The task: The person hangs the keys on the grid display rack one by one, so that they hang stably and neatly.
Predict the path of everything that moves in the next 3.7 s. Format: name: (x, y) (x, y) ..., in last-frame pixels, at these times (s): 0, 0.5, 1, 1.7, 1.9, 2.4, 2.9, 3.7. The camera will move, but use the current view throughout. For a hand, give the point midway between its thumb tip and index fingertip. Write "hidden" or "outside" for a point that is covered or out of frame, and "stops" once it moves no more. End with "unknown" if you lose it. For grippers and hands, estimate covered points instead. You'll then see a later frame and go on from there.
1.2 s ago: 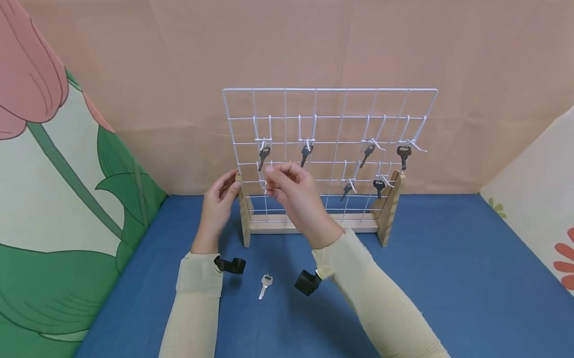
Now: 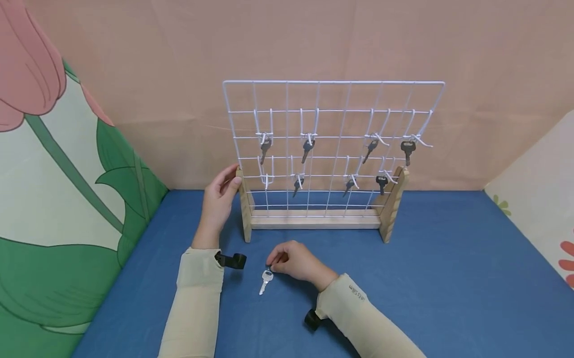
silver key with ring: (265, 280) (266, 282) (264, 250) (261, 204) (259, 202) (259, 200) (260, 195) (262, 200)
right hand: (266, 267) (266, 267) (263, 246) (264, 197) (264, 193) stops

